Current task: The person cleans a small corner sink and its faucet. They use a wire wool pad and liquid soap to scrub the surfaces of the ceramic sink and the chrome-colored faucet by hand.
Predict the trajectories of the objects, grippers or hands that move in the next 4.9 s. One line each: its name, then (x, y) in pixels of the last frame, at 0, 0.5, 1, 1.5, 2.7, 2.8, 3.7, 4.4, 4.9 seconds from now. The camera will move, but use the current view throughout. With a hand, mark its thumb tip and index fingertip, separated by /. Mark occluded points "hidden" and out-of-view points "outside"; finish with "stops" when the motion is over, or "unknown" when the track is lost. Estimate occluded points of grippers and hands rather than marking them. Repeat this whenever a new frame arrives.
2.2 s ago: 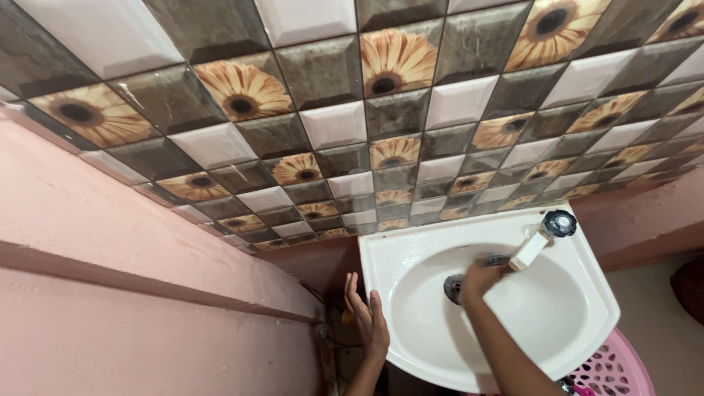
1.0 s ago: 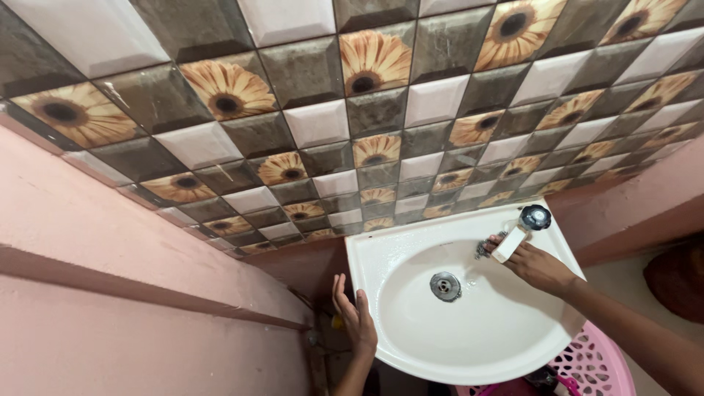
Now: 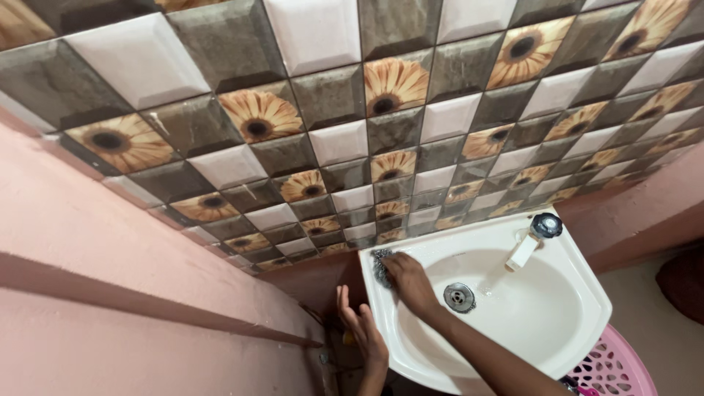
grey wire wool pad: (382, 266) (497, 231) (461, 243) (379, 258) (531, 356) (566, 328) (456, 323) (487, 376) (438, 294)
left hand: (361, 305)/(344, 289) (377, 299)/(356, 281) (375, 295)/(357, 279) (371, 298)/(354, 281) (362, 300)/(339, 290) (366, 301)/(342, 289) (370, 296)/(351, 283) (371, 297)/(351, 285) (376, 293)/(356, 282)
right hand: (394, 278)/(387, 261) (471, 232)/(502, 227) (448, 249)/(470, 233) (391, 277)/(390, 255) (545, 371)/(524, 354) (571, 348)/(554, 329) (454, 340)/(442, 317) (495, 374)/(485, 373) (436, 311)/(430, 291)

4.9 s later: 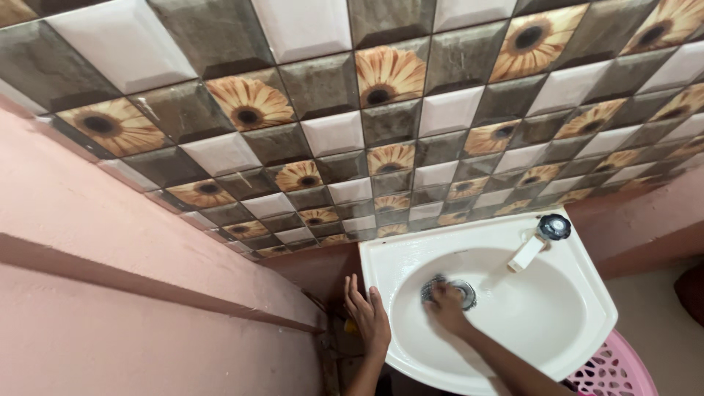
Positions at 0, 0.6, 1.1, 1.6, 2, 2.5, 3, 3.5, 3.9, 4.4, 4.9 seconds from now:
grey wire wool pad: (435, 289) (500, 265) (525, 265) (546, 213) (559, 292) (543, 319) (525, 251) (541, 237) (539, 231) (528, 227) (568, 253)
right hand: (432, 306)/(427, 285) (516, 282)/(501, 272) (527, 287)/(510, 267) (550, 244)/(545, 232) (569, 303)/(562, 290) (547, 332)/(541, 315) (527, 270)/(523, 256) (541, 266)/(535, 246) (545, 244)/(545, 232) (532, 242)/(531, 230) (578, 249)/(569, 240)

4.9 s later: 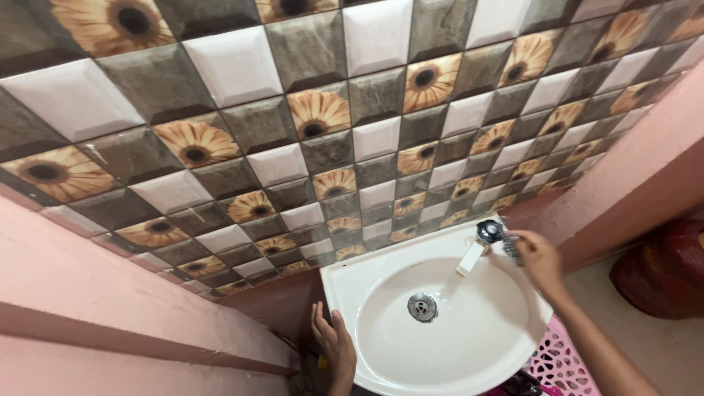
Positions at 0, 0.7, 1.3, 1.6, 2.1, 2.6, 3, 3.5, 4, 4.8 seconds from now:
grey wire wool pad: (510, 245) (427, 241) (443, 238) (437, 239) (339, 275) (356, 340) (371, 263) (420, 245) (434, 239) (434, 237)
left hand: (334, 310)/(319, 303) (330, 310)/(318, 303) (330, 307)/(320, 301) (329, 308)/(319, 298) (311, 331)/(307, 319) (307, 330)/(301, 314) (333, 310)/(318, 302) stops
right hand: (517, 241)/(510, 234) (420, 252)/(424, 246) (423, 241)/(447, 227) (417, 250)/(433, 233) (346, 291)/(339, 274) (363, 347)/(357, 334) (379, 270)/(372, 261) (403, 254)/(431, 235) (424, 248)/(443, 229) (425, 247)/(434, 230)

